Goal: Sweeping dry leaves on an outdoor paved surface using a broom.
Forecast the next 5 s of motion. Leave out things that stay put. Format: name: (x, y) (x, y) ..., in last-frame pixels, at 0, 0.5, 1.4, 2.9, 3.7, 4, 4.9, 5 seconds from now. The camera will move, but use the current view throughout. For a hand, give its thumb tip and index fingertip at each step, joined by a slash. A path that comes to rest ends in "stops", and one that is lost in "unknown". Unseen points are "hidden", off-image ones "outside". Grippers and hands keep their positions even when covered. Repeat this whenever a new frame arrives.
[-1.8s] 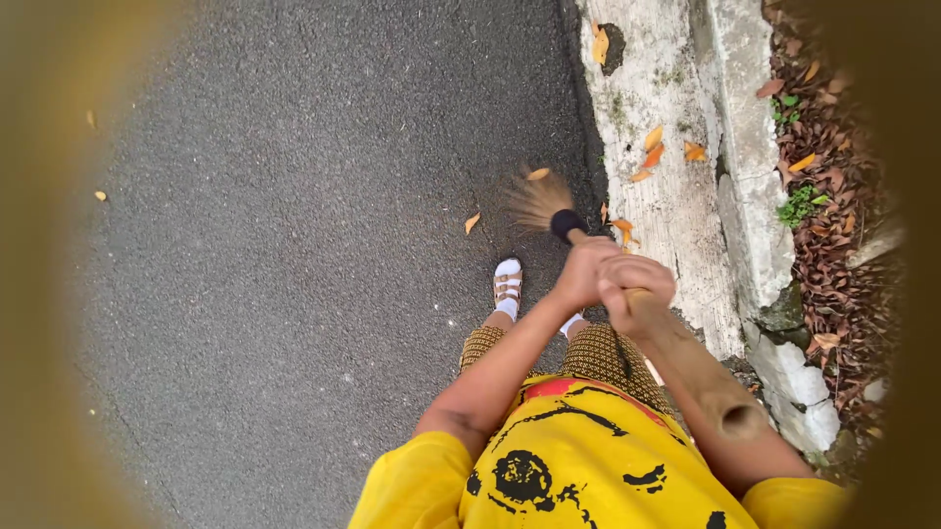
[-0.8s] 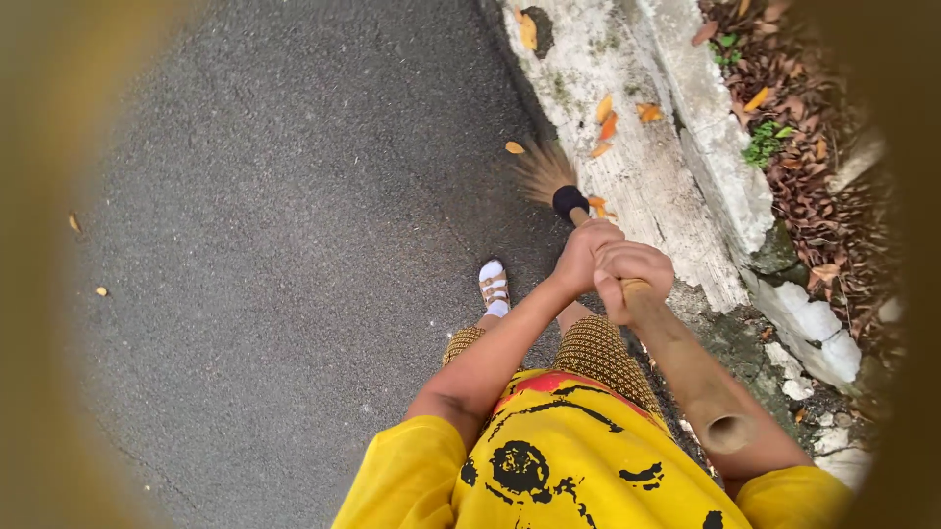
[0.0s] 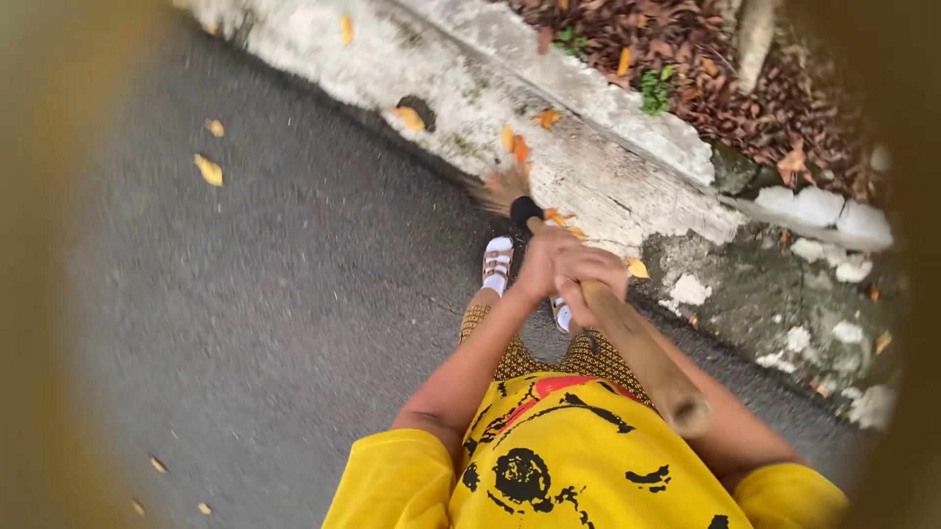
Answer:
stick broom with bamboo handle: (537, 228) (686, 279) (743, 365) (576, 255) (557, 231) (556, 224) (510, 177) (501, 163)
left hand: (580, 259)/(577, 259) (672, 343)/(670, 332) (704, 418)/(705, 410) (569, 330)/(561, 318) (555, 295)/(551, 283) (540, 285)/(537, 271) (498, 237)/(498, 221) (486, 227)/(483, 212)
right hand: (565, 279)/(568, 284) (653, 327)/(654, 341) (719, 411)/(714, 423) (565, 322)/(563, 334) (546, 287)/(545, 300) (509, 257)/(512, 264) (465, 200)/(467, 212) (455, 180)/(458, 198)

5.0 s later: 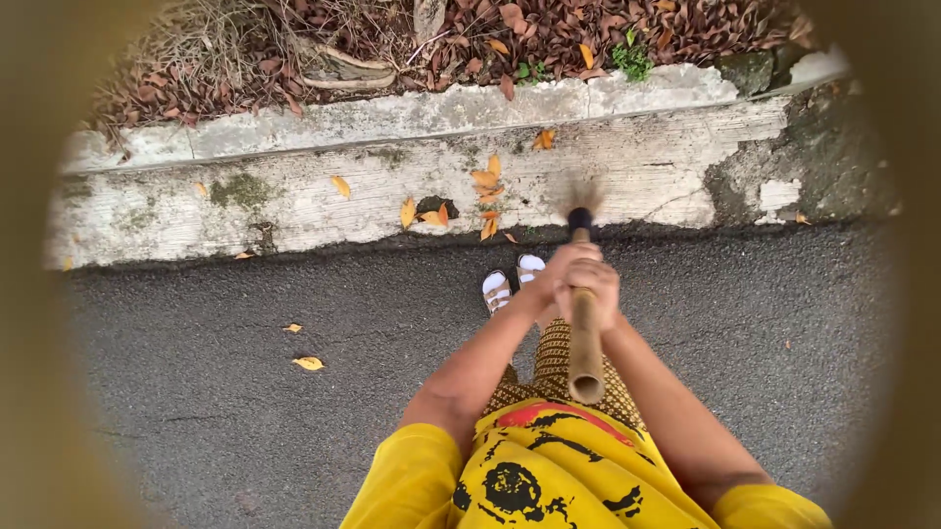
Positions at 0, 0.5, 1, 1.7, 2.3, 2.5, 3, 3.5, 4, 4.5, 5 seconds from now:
stick broom with bamboo handle: (581, 237) (585, 244) (536, 207) (485, 244) (464, 285) (502, 283) (418, 290) (355, 279) (371, 265) (327, 241) (233, 295)
left hand: (602, 295)/(591, 284) (620, 296)/(611, 289) (560, 246)/(551, 244) (514, 294)/(509, 290) (517, 334)/(504, 328) (538, 330)/(531, 320) (470, 335)/(456, 331) (410, 316)/(399, 310) (431, 314)/(424, 305) (381, 276)/(371, 276) (297, 315)/(286, 315)
right hand: (557, 279)/(569, 292) (606, 298)/(611, 311) (515, 254)/(527, 261) (459, 303)/(470, 311) (475, 359)/(480, 372) (493, 340)/(500, 352) (411, 353)/(422, 367) (332, 323)/(340, 332) (360, 313)/(368, 316) (304, 295)/(315, 297) (255, 344)/(264, 352)

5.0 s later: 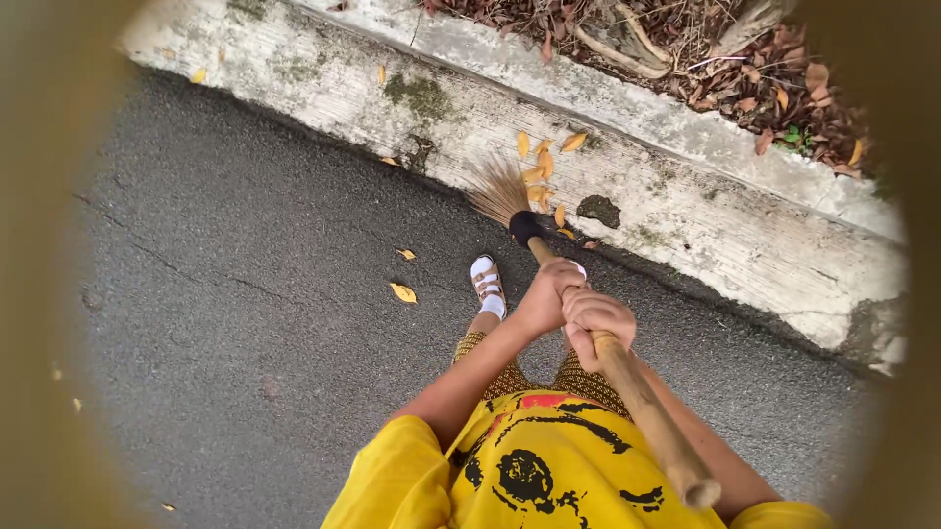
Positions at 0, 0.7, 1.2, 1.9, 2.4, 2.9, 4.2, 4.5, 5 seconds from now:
stick broom with bamboo handle: (541, 251) (491, 248) (506, 263) (361, 351) (361, 324) (333, 350) (439, 248) (395, 285) (481, 237)
large yellow leaf: (403, 292) (403, 292) (403, 292) (403, 292) (403, 292) (386, 284) (338, 296) (320, 294) (254, 258)
left hand: (591, 301)/(578, 294) (559, 298)/(536, 289) (561, 304)/(552, 292) (419, 346)/(413, 356) (432, 330)/(423, 331) (394, 342)/(391, 349) (500, 270)/(486, 267) (468, 287)/(465, 293) (545, 255)/(535, 251)
right hand: (570, 320)/(575, 331) (517, 312)/(528, 320) (511, 302)/(517, 311) (385, 407)/(395, 400) (361, 380)/(373, 385) (338, 402)/(352, 401) (443, 299)/(454, 304) (404, 344)/(423, 346) (502, 276)/(511, 284)

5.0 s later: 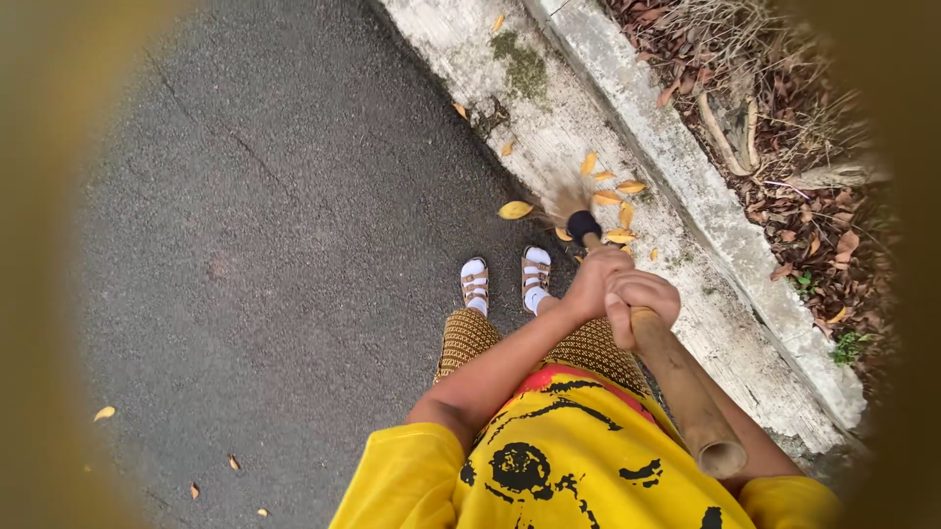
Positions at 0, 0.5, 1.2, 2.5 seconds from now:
stick broom with bamboo handle: (593, 244) (525, 199) (501, 119) (505, 85)
left hand: (631, 287)/(622, 279) (579, 248)/(569, 238) (528, 195)/(525, 186) (519, 146)/(513, 141)
right hand: (616, 294)/(619, 304) (553, 259)/(564, 270) (496, 165)/(496, 174) (495, 133)/(500, 155)

